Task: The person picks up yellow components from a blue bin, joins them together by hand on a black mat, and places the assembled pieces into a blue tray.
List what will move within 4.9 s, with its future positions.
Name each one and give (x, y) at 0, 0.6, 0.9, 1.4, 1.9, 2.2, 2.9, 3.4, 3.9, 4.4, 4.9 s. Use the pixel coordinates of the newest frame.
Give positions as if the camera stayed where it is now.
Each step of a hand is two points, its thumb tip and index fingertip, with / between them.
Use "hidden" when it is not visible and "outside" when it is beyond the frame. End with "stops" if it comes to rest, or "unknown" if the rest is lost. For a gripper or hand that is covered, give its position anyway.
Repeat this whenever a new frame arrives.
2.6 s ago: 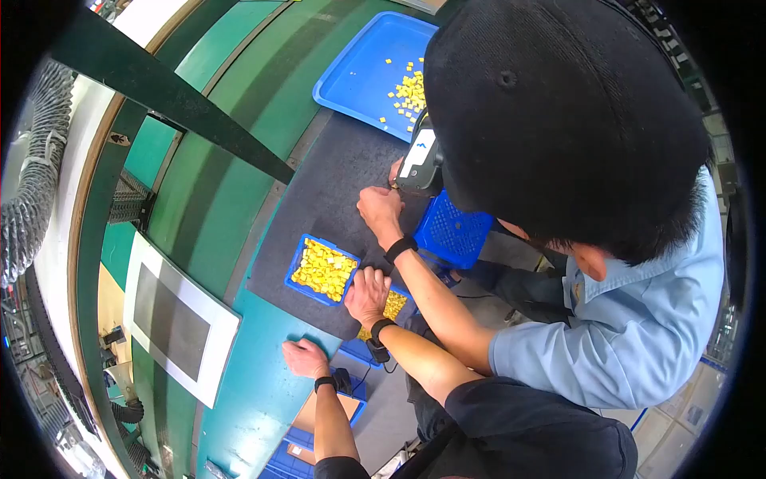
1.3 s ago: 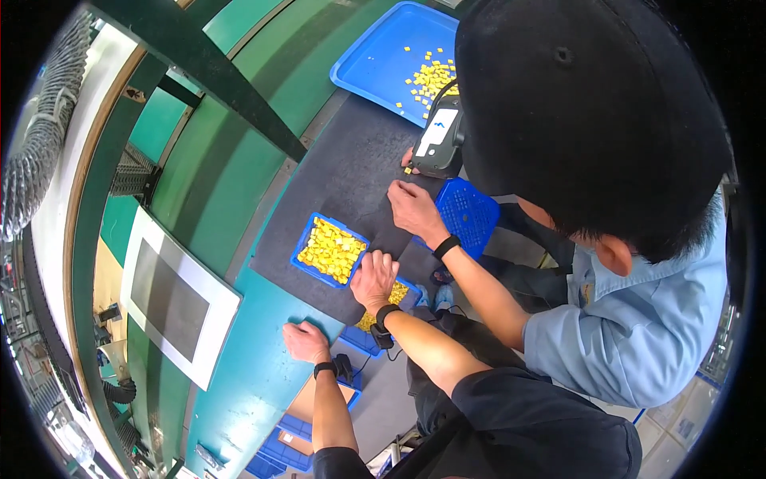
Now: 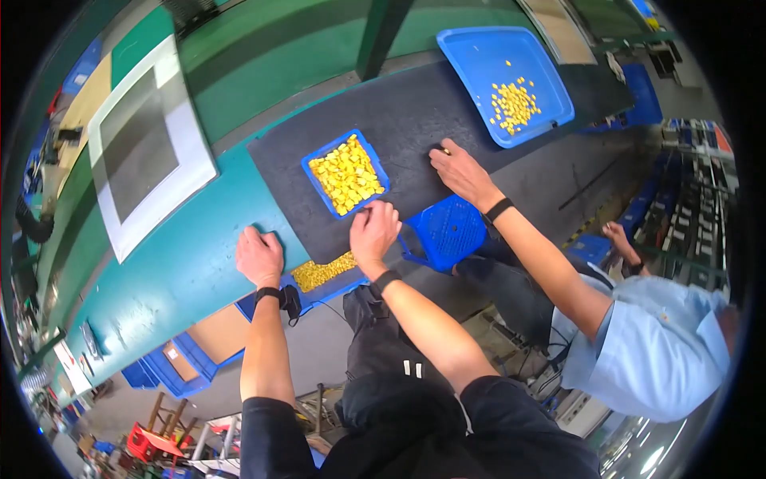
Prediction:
small yellow square component: hidden hidden hidden (373, 156) (468, 181) (477, 163) (465, 156) (462, 151) (461, 148) (462, 153) (465, 154)
left hand: (263, 234)/(257, 238) (268, 232)/(262, 236) (270, 237)/(265, 241) (265, 241)/(261, 245) (263, 242)/(259, 246) (262, 241)/(258, 245) (406, 226)/(402, 220) (435, 167)/(434, 154) (435, 188)/(435, 169) (439, 165)/(435, 155) (446, 165)/(445, 151)
right hand: (363, 210)/(368, 209) (386, 171)/(382, 155) (378, 174)/(372, 160) (374, 173)/(372, 162) (462, 182)/(463, 175) (472, 167)/(470, 162) (456, 164)/(453, 157) stops

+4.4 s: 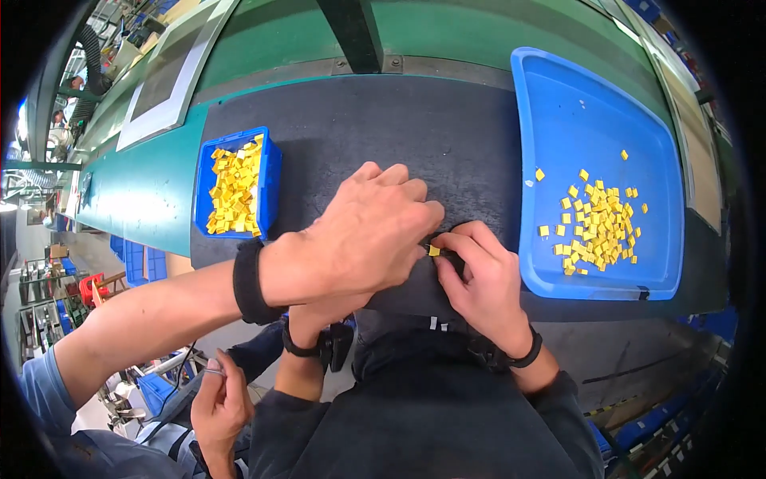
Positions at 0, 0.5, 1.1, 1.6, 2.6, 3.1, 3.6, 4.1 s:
small yellow square component: (433, 250) (440, 255) (437, 249) (421, 261) stops
left hand: (409, 249)/(413, 230) (421, 257)/(433, 234) (417, 254)/(431, 232) (389, 220)/(400, 191) (406, 253)/(423, 234) (406, 256)/(417, 238) (411, 258)/(416, 241) (416, 240)/(416, 227)
right hand: (443, 256)/(439, 241) (444, 256)/(441, 245) (445, 254)/(442, 232) (460, 238)/(457, 219) (471, 242)/(459, 229) stops

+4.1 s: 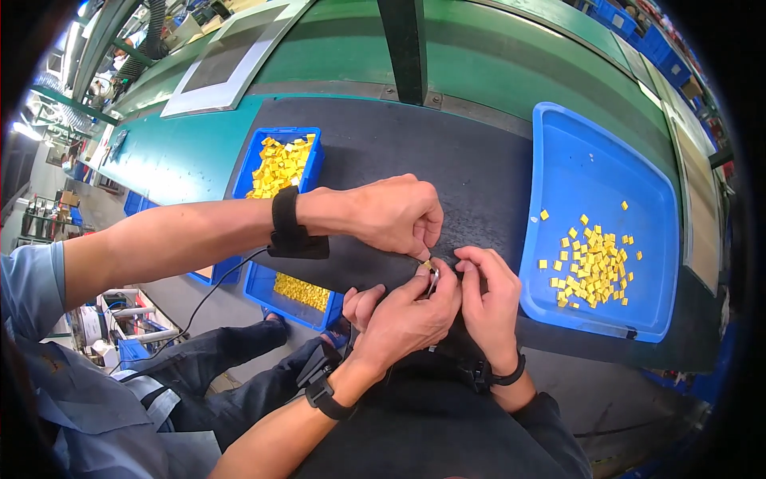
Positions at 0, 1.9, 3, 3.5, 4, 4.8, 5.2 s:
left hand: (424, 254)/(425, 243) (416, 267)/(418, 260) (422, 272)/(422, 264) stops

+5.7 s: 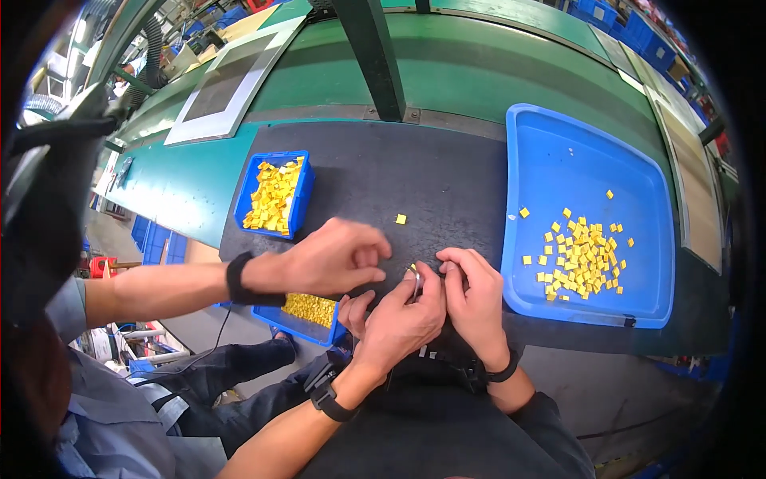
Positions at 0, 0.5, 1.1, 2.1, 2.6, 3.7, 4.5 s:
small yellow square component: (413, 267) (413, 267) (419, 244) (427, 229) stops
small yellow square component: hidden hidden hidden (346, 240) (420, 269) (417, 278) (419, 278)
left hand: (408, 276)/(410, 271) (384, 308)/(384, 296) (281, 205)/(278, 194) (344, 232)/(346, 231) (412, 274)/(419, 260) (403, 286)/(407, 271) (404, 287)/(405, 276)
right hand: (452, 261)/(443, 252) (427, 269)/(430, 256) (424, 245)/(427, 237) (417, 262)/(420, 243) (422, 282)/(422, 269) stops

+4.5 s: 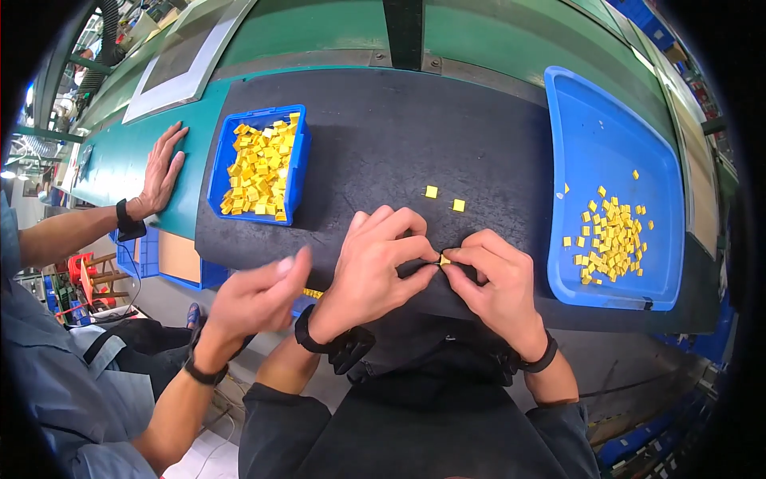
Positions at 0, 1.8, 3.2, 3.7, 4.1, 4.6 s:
left hand: (426, 272)/(428, 259) (423, 264)/(425, 252) (420, 256)/(420, 248) (426, 257)/(428, 253) stops

